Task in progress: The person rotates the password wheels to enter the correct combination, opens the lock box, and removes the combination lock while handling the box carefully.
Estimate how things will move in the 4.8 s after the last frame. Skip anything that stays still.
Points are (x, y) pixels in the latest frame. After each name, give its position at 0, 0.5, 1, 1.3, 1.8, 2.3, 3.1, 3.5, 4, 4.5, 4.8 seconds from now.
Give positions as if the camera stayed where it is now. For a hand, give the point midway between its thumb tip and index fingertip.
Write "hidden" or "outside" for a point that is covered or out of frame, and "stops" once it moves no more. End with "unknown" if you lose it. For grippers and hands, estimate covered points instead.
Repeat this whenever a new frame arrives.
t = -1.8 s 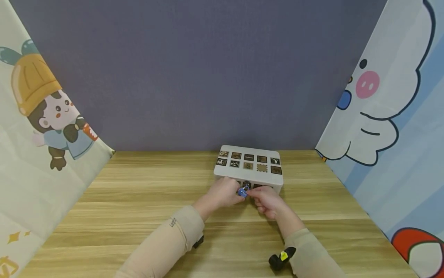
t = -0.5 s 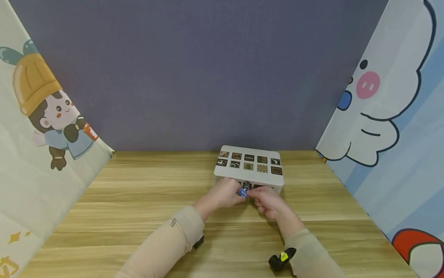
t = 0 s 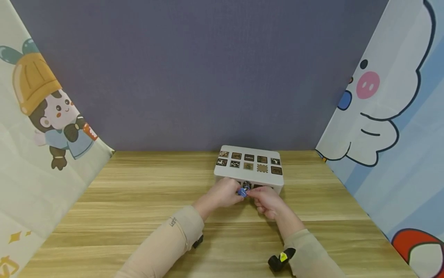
small blue combination padlock: (243, 192) (243, 192) (243, 192) (243, 192) (244, 192) (245, 190) (245, 183) (243, 181) (239, 179) (236, 180) (233, 181)
left hand: (241, 201) (242, 200) (242, 200) (242, 200) (243, 200) (244, 199) (245, 184) (240, 180) (237, 178) (233, 180) (230, 181)
right hand: (248, 196) (248, 196) (248, 196) (250, 197) (249, 196) (250, 195) (250, 188) (248, 184) (246, 182) (242, 182) (239, 182)

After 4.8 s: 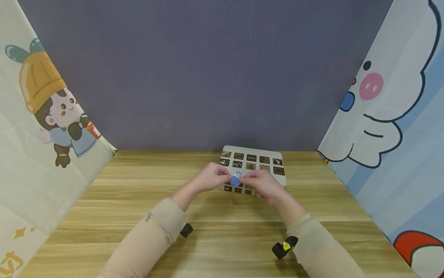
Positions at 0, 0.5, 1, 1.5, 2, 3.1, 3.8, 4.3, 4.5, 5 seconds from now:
small blue combination padlock: (235, 181) (231, 182) (230, 185) (229, 190) (228, 194) (226, 202) (226, 206) (226, 209) (225, 210) (225, 214)
left hand: (233, 180) (229, 182) (226, 186) (225, 191) (225, 195) (222, 204) (221, 207) (218, 210) (219, 212) (218, 215)
right hand: (241, 181) (238, 182) (236, 186) (234, 191) (233, 194) (232, 202) (232, 206) (232, 210) (232, 211) (233, 215)

